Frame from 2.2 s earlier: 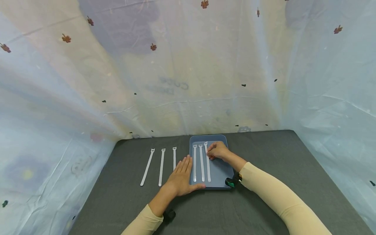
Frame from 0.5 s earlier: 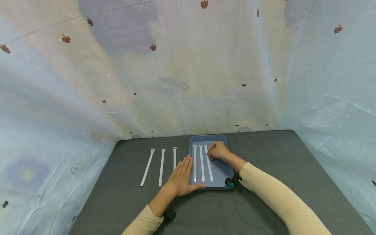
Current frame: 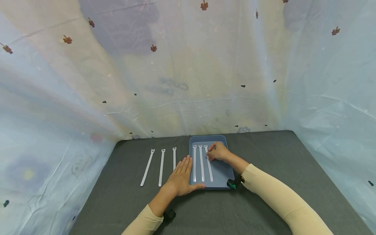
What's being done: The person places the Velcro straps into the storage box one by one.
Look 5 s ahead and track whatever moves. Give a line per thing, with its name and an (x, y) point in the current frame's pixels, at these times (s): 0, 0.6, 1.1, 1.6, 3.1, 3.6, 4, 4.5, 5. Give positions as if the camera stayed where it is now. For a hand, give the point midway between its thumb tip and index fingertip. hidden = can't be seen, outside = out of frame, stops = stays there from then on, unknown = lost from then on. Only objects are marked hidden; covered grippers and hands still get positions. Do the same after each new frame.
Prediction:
right hand: (206, 153) (207, 151) (213, 151) (220, 157) (219, 171) stops

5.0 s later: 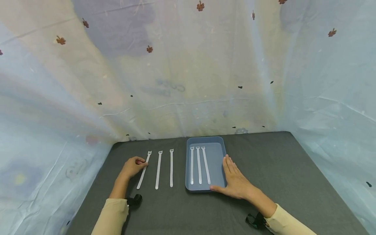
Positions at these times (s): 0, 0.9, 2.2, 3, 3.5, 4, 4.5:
white Velcro strap: (144, 170) (144, 170) (143, 169) (152, 163) (166, 163) (179, 160) (194, 158)
left hand: (142, 164) (142, 166) (141, 164) (149, 158) (162, 157) (176, 154) (191, 152)

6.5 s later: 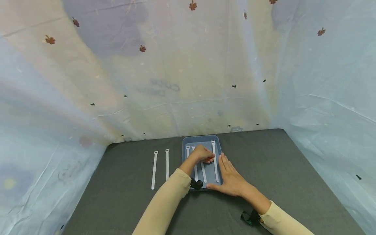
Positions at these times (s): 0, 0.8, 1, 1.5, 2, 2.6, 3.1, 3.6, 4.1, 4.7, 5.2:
left hand: (212, 157) (213, 159) (213, 159) (213, 159) (210, 154) (192, 149) (174, 151) (160, 155) (150, 159) (151, 161) (152, 162)

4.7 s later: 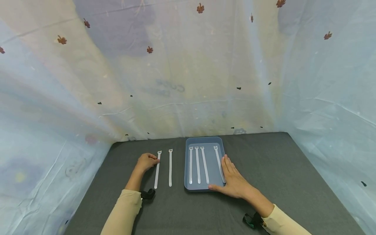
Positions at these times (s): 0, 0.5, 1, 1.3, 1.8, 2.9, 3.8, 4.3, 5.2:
white Velcro strap: (157, 170) (157, 170) (157, 170) (157, 170) (156, 169) (166, 161) (188, 156) (202, 156) (213, 159)
left hand: (155, 161) (156, 162) (155, 163) (155, 162) (155, 161) (165, 151) (185, 148) (198, 148) (209, 151)

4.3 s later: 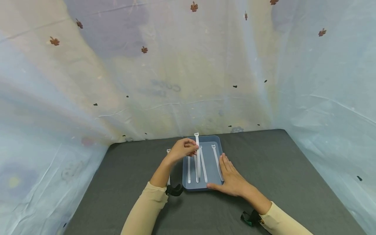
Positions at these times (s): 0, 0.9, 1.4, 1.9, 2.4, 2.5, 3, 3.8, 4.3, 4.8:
white Velcro strap: (199, 155) (209, 158) (209, 159) (212, 162) stops
left hand: (195, 147) (206, 151) (205, 150) (208, 154) (208, 157) (208, 157) (208, 158) (209, 157) (199, 152) (183, 151)

